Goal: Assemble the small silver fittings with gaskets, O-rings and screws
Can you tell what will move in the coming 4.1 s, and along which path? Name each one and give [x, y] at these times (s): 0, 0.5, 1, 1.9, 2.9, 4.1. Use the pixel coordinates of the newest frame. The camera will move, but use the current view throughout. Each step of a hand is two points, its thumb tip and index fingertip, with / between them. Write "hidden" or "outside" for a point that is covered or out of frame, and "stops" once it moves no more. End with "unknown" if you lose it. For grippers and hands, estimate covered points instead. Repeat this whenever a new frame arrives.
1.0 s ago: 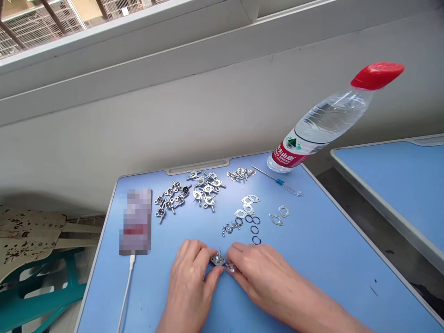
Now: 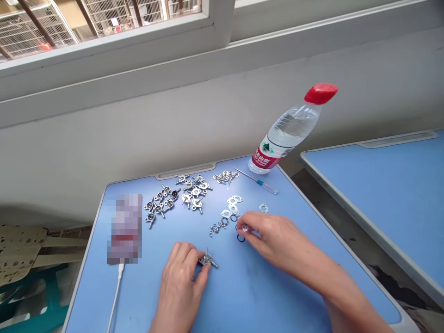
small screwdriver: [244, 228] [228, 225] [226, 225] [227, 231] [219, 257] [218, 254]
right hand: [246, 228]/[244, 239] [234, 228]/[230, 232] [228, 226]/[225, 229] [228, 233]/[222, 239] [214, 255]/[210, 265] [214, 250]/[219, 267]

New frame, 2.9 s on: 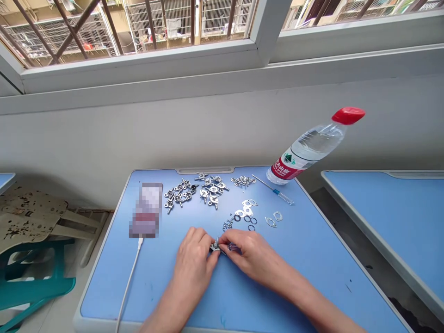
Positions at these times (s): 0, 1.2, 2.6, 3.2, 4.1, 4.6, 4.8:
small screwdriver: [232, 247] [236, 237] [236, 240] [234, 236] [235, 237] [232, 238] [235, 240]
right hand: [227, 244]/[222, 252] [233, 233]/[236, 248] [233, 239]/[228, 241] [237, 237]/[225, 235] [234, 238]/[224, 234] [235, 240]/[219, 235] [231, 240]/[227, 246]

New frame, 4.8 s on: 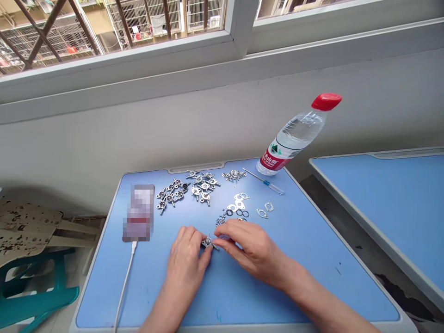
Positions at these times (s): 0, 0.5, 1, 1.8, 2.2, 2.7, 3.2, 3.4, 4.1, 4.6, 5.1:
small silver fitting: [207, 242] [208, 242] [211, 247] stops
small screwdriver: [223, 237] [226, 233] [226, 227] [237, 223] [235, 220] [234, 222] [236, 218] [232, 221] [230, 223] [229, 232] [227, 241]
left hand: [205, 244]/[207, 247] [203, 244]/[205, 247] [202, 255]/[193, 275] [210, 254]/[215, 249] [208, 252]/[213, 251] [206, 249]/[214, 254] [205, 249]/[213, 257] stops
right hand: [218, 237]/[216, 243] [218, 233]/[220, 239] [218, 224]/[217, 231] [227, 216]/[227, 225] [227, 217]/[226, 226] [229, 218]/[226, 228] [233, 215]/[228, 222] [230, 218]/[225, 223] [228, 219]/[225, 225] [232, 216]/[227, 220] [231, 218]/[228, 224]

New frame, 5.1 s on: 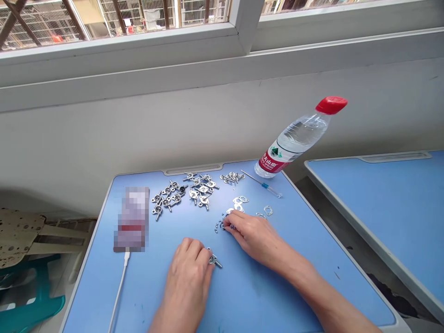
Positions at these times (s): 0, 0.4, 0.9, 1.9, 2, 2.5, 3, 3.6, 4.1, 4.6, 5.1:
small screwdriver: [228, 249] [227, 259] [227, 262] [229, 249] [229, 248] [222, 255] [220, 258] [225, 264] [228, 265] [229, 263] [229, 269]
left hand: [204, 261]/[211, 268] [205, 262]/[211, 269] [204, 261]/[211, 270] [206, 260]/[211, 269] [206, 260]/[211, 269] [205, 260]/[211, 267] [205, 261]/[211, 269] [204, 260]/[209, 266] [207, 258]/[211, 262] [208, 257]/[211, 260] [208, 259]/[213, 258]
right hand: [231, 224]/[228, 230] [228, 252]/[225, 264] [223, 254]/[218, 263] [223, 248]/[223, 266] [223, 246]/[223, 264] [222, 256]/[214, 264] [225, 259]/[216, 263] [228, 261]/[207, 258] [228, 250]/[212, 249] [226, 250]/[217, 253] [229, 259]/[208, 255]

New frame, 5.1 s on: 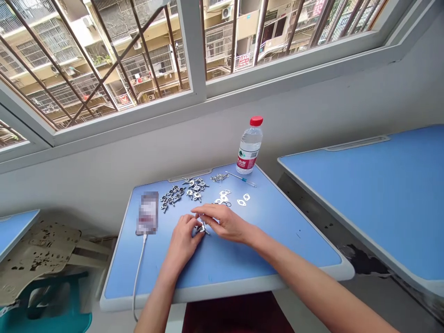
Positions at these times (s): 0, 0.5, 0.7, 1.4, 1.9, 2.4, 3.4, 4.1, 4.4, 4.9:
right hand: [203, 215]/[190, 214] [200, 214]/[198, 218] [199, 214]/[202, 218] [202, 214]/[194, 216] [201, 212]/[197, 213] [200, 212]/[198, 213] [204, 211]/[194, 208] [201, 210]/[192, 208] [201, 212]/[194, 211] [202, 211]/[195, 213]

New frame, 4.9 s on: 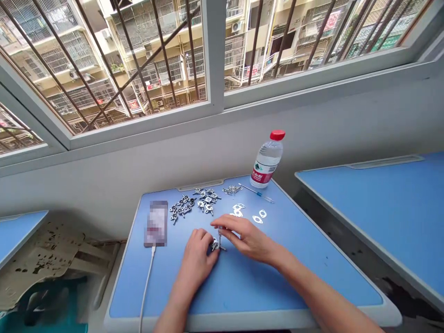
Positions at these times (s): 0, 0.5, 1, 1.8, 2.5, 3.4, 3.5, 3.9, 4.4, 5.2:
right hand: [220, 229]/[211, 230] [220, 227]/[211, 225] [219, 226]/[220, 235] [221, 225]/[216, 231] [219, 226]/[217, 234] [217, 228]/[213, 235] [217, 228]/[213, 234] [216, 230]/[213, 236] [213, 232]/[206, 240] [215, 232]/[204, 228]

